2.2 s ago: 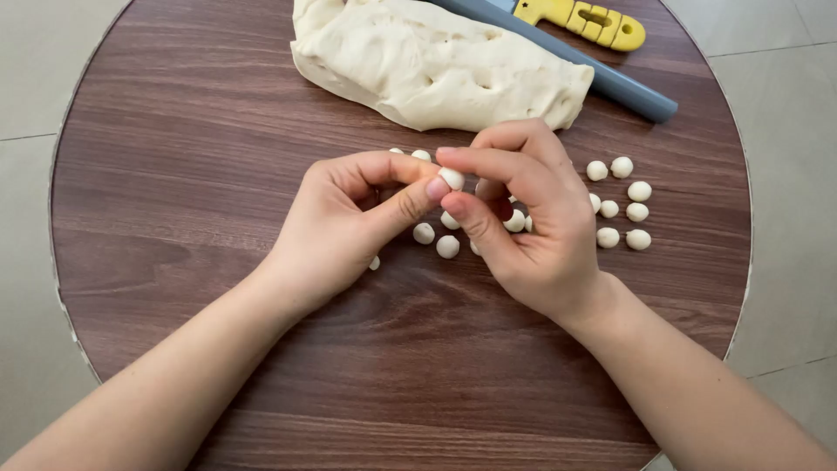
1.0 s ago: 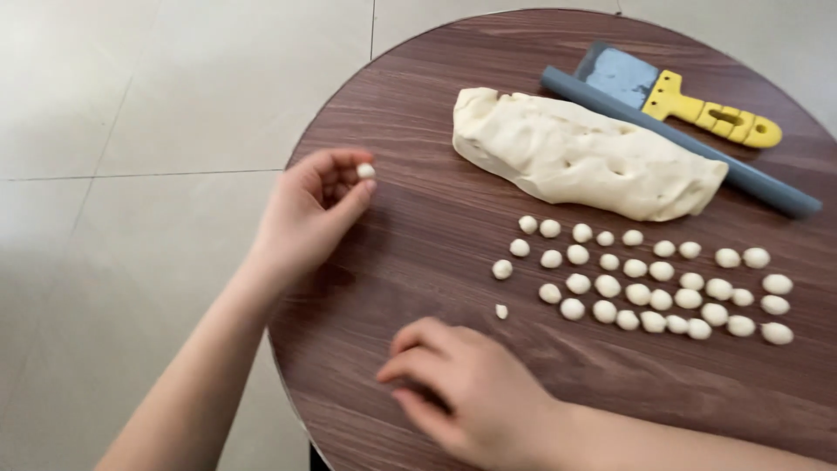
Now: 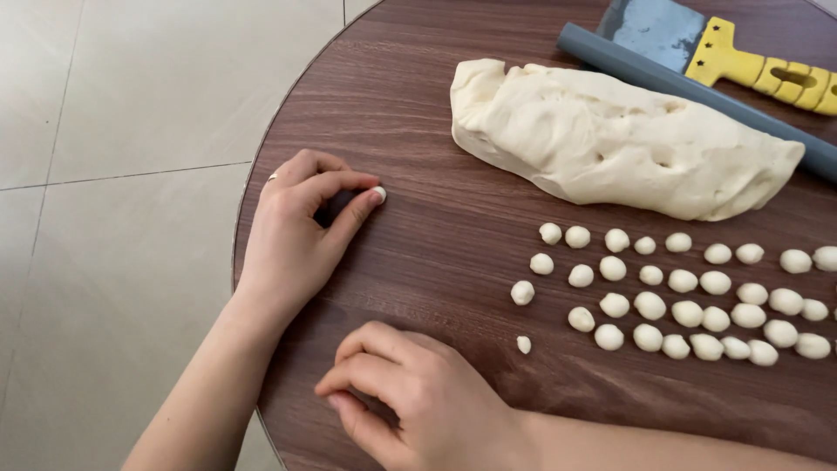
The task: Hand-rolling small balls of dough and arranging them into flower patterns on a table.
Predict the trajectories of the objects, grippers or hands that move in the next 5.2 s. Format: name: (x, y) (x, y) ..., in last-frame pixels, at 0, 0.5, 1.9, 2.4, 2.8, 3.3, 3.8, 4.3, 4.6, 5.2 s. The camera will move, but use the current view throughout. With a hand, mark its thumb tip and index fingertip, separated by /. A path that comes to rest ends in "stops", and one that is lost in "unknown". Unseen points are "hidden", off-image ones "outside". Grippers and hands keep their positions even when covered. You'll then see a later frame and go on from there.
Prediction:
small dough ball: (551, 233) (551, 233) (340, 203) (349, 205) (357, 205) (360, 205) (373, 213) stops
small dough ball: (523, 293) (523, 293) (523, 293) (523, 293) (523, 293) (523, 293) (523, 293) (514, 303) (426, 242) (356, 224)
left hand: (376, 198)/(372, 188) (360, 189)/(357, 163) (327, 228)/(332, 195) (336, 219)/(339, 206) (341, 219)/(351, 192) (350, 217)/(356, 200) (381, 235)/(383, 184) (501, 310)/(499, 295) (424, 258)/(424, 227) (352, 243)/(350, 196)
right hand: (343, 405)/(328, 395) (339, 421)/(327, 412) (357, 366)/(340, 340) (355, 362)/(339, 339) (353, 363)/(339, 336) (355, 362)/(339, 336) (353, 357)/(342, 327) (353, 369)/(344, 339) (354, 365)/(342, 327) (356, 360)/(343, 336)

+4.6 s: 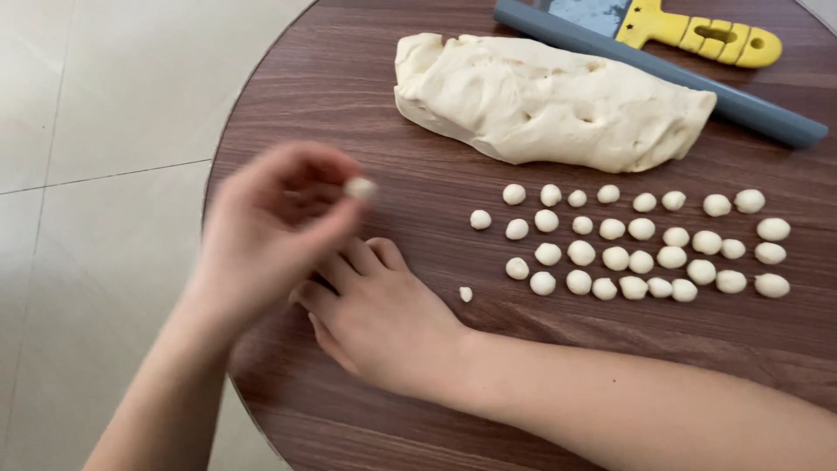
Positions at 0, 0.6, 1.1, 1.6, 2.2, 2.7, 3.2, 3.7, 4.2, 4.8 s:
small dough ball: (360, 191) (310, 189) (322, 185) (320, 184) (312, 184) stops
small dough ball: (480, 220) (480, 220) (480, 220) (480, 220) (480, 220) (435, 180) (350, 164) (345, 170) (326, 163) (326, 163)
left hand: (364, 209)/(360, 179) (309, 208)/(303, 164) (318, 205)/(313, 199) (319, 199)/(305, 198) (440, 228)/(444, 206) (425, 200)/(442, 179) (346, 176)/(345, 161) (340, 182)/(339, 167) (341, 181)/(336, 140) (431, 203)/(443, 177)
right hand: (314, 318)/(303, 285) (314, 313)/(301, 291) (315, 314)/(303, 292) (317, 315)/(305, 296) (324, 328)/(321, 312) (323, 320)/(315, 303) (313, 316)/(301, 290) (317, 315)/(306, 291) (315, 317)/(302, 293) (319, 320)/(304, 303)

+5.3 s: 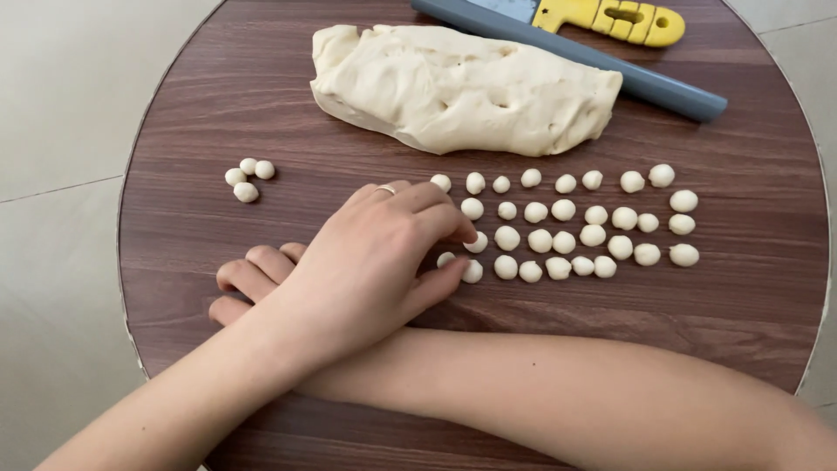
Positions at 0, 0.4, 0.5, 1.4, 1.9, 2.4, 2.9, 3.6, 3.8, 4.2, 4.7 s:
small dough ball: (476, 242) (477, 243) (478, 241) hidden hidden (80, 316) (215, 268) (105, 288) (149, 287) (245, 238) (212, 220)
left hand: (456, 266)/(460, 245) (470, 250)/(476, 228) (468, 250)/(475, 231) (169, 198)/(174, 180) (67, 250)/(56, 216) (35, 335)/(27, 313) (236, 272)/(236, 247) (155, 290)/(77, 220) (189, 289)/(119, 217) (171, 278)/(111, 211) (221, 251)/(200, 197)
right hand: (263, 322)/(251, 289) (248, 323)/(236, 294) (246, 323)/(234, 295) (249, 337)/(232, 315) (242, 339)/(223, 320) (229, 340)/(209, 322) (246, 334)/(224, 319) (232, 272)/(205, 229) (231, 275)/(205, 231) (267, 252)/(264, 227) (239, 227)/(233, 199)

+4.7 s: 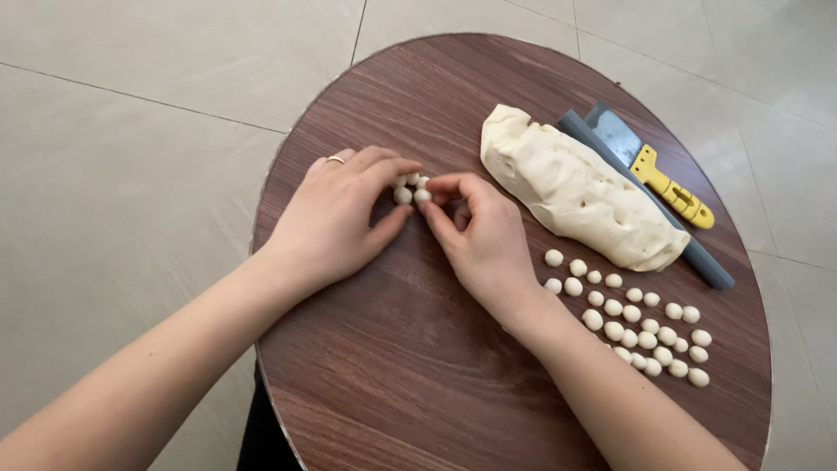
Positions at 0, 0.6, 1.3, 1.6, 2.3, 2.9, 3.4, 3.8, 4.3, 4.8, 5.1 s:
small dough ball: (553, 258) (553, 258) (553, 258) (553, 258) (425, 218) (433, 201) stops
small dough ball: (573, 287) (573, 287) (573, 287) (573, 287) (547, 254) (455, 204) stops
small dough ball: (578, 267) (578, 267) (578, 267) (578, 267) (578, 267) hidden hidden hidden (561, 264) (579, 264) (560, 257)
small dough ball: (553, 285) (553, 285) (553, 285) (553, 285) (553, 285) (553, 285) (553, 285) (553, 285) (553, 285) (533, 284) (476, 225)
left hand: (402, 218)/(408, 174) (396, 211)/(413, 162) (435, 235)/(453, 223) (529, 259)/(538, 251) (414, 237)/(419, 212) (429, 211)/(431, 195) (436, 220)/(435, 199) (433, 220)/(438, 188) (483, 262)/(495, 247) (525, 290)/(538, 277) (480, 231)/(473, 216)
right hand: (423, 209)/(427, 188) (424, 206)/(425, 198) (622, 299)/(621, 284) (606, 297)/(604, 282) (540, 264)/(543, 247) (457, 219)/(452, 197) (450, 214)/(446, 186) (495, 227)/(497, 197) (564, 279)/(566, 257) (580, 274)/(583, 260) (563, 272)/(563, 251)

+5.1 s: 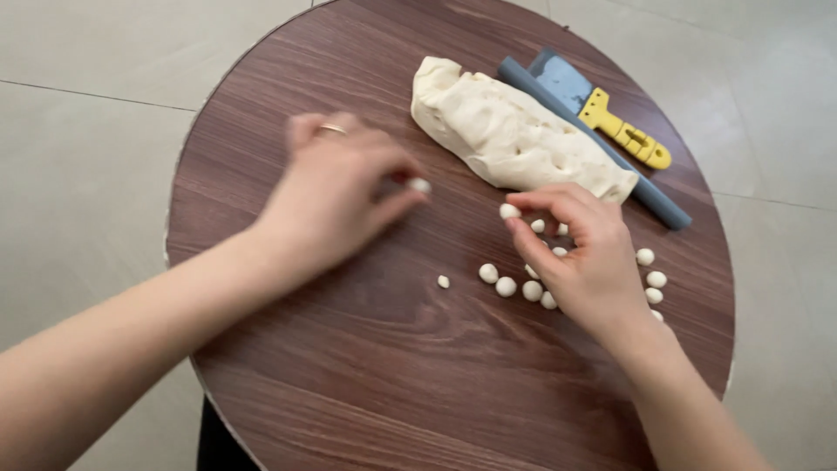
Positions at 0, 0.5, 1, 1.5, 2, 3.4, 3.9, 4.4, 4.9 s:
small dough ball: (510, 212) (407, 186) (397, 185) stops
small dough ball: (418, 187) (371, 185) (376, 186) (378, 183) (371, 178) stops
small dough ball: (535, 269) (535, 269) (535, 269) (535, 269) (535, 269) (383, 198) (381, 189) stops
left hand: (421, 193)/(413, 178) (366, 190)/(360, 178) (370, 194)/(362, 181) (374, 192)/(367, 165) (403, 240)/(420, 217) (367, 179)/(379, 159) (353, 182)/(377, 123) (354, 195)/(366, 159) (352, 191)/(369, 152)
right hand: (512, 227)/(511, 205) (411, 196)/(406, 180) (402, 194)/(399, 187) (416, 206)/(406, 186) (580, 254)/(576, 241) (390, 210)/(392, 194) (395, 198)/(400, 158) (401, 201)/(400, 156) (384, 214)/(394, 145)

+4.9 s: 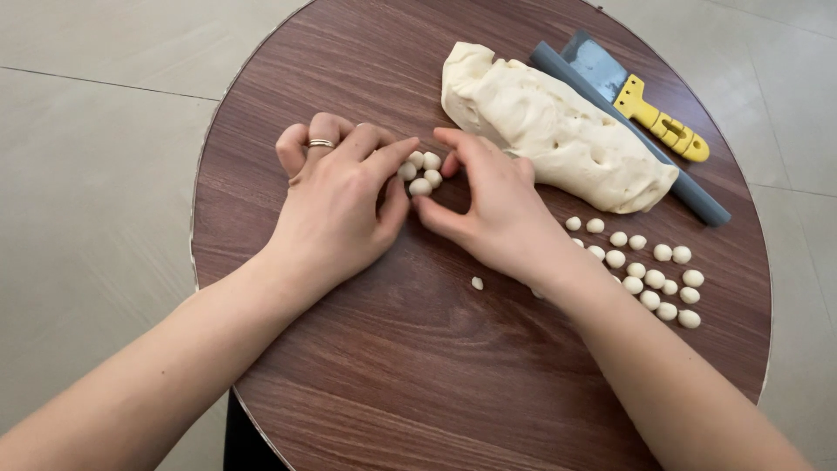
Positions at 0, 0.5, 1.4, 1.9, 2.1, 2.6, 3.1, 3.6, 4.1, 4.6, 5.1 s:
small dough ball: (524, 268) (524, 268) (524, 268) (464, 234) (323, 195) (269, 173) (266, 170) (268, 169) (280, 149) stops
small dough ball: (539, 282) (539, 282) (539, 282) (555, 286) (524, 272) (319, 175) (297, 164) (300, 152) stops
left hand: (392, 184)/(411, 143) (409, 174)/(413, 153) (520, 275)/(536, 241) (454, 234)/(480, 227) (320, 201)/(333, 192) (261, 182)/(266, 173) (254, 183)/(261, 171) (263, 181)/(259, 166) (389, 224)/(404, 200) (578, 261)/(578, 244) (571, 246)/(561, 229)
right hand: (423, 208)/(434, 137) (439, 219)/(454, 144) (534, 304)/(548, 262) (554, 290)/(550, 271) (526, 308)/(526, 259) (317, 194)/(308, 173) (288, 175)/(281, 164) (296, 187)/(277, 146) (527, 206)/(523, 180) (601, 242)/(591, 213) (585, 246)/(582, 223)

